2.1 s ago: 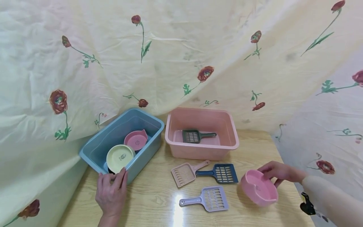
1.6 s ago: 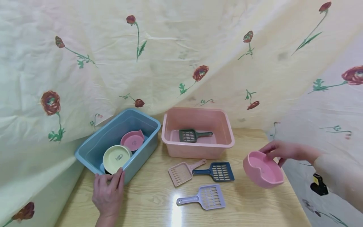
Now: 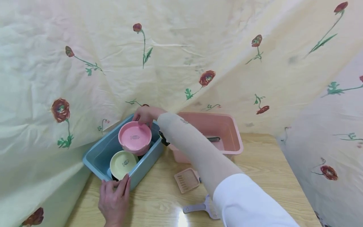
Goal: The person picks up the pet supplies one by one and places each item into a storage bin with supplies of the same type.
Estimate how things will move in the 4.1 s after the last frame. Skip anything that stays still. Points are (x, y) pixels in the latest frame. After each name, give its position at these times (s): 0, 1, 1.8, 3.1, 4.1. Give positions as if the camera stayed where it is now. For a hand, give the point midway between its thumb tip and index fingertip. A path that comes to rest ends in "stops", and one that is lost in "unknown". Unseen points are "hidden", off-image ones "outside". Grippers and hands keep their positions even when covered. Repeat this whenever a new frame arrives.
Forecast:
pink cat-shaped pet bowl: (135, 137) (137, 147) (136, 149) (144, 150) (144, 150)
left hand: (134, 177) (134, 177) (134, 177) (160, 161) (184, 168)
right hand: (142, 124) (147, 135) (145, 143) (228, 132) (242, 151)

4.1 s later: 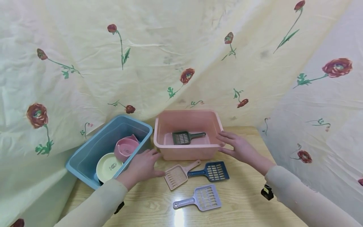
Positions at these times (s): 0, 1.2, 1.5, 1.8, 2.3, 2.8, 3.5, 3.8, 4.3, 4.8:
pale pink litter scoop: (179, 175) (179, 175) (187, 175) (186, 174) (184, 175) (180, 176) (185, 180) (184, 184) (178, 181) (189, 187)
left hand: (171, 164) (192, 176) (195, 177) (194, 178) (190, 180) (186, 180) (188, 184) (188, 188) (191, 191) (197, 190)

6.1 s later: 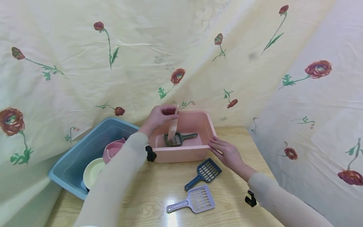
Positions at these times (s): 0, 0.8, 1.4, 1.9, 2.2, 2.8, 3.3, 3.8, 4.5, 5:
pale pink litter scoop: (173, 127) (171, 143) (171, 143) hidden hidden hidden hidden hidden hidden hidden
left hand: (184, 113) (181, 121) (164, 127) (138, 152) (134, 161) (135, 163) (129, 164) (144, 158) (162, 149) (166, 149)

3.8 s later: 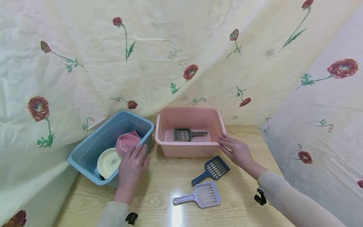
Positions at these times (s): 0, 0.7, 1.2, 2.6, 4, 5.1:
dark blue litter scoop: (214, 170) (214, 170) (214, 170) (214, 170) (214, 170) (206, 173)
left hand: (154, 151) (172, 144) (176, 144) stops
right hand: (225, 144) (223, 143) (223, 143) (224, 144) (215, 167) (207, 175)

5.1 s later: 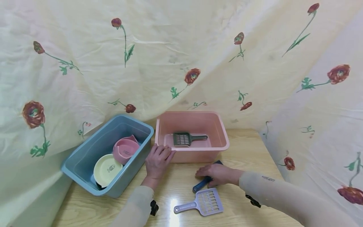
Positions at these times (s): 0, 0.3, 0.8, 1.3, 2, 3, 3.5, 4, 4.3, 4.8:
dark blue litter scoop: (207, 179) (206, 179) (207, 179) (206, 181) (196, 180) (198, 152) (199, 131) (201, 140) (201, 154) (201, 154)
right hand: (208, 181) (207, 180) (206, 182) (205, 185) (196, 181) (201, 122) (201, 109) (202, 119) (205, 119) (201, 149)

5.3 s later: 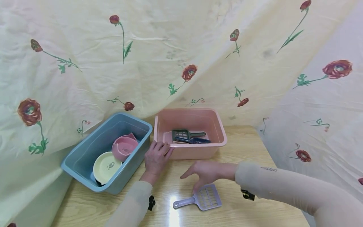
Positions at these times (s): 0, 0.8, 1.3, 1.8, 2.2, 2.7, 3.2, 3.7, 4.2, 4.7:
lavender litter scoop: (203, 199) (202, 202) (195, 191) (199, 188) (196, 189) (192, 192) (193, 188) (192, 157) (191, 120) (189, 126)
right hand: (194, 185) (191, 204) (193, 201) (197, 202) (194, 202) (191, 197) (187, 187) (192, 145) (196, 104) (192, 110)

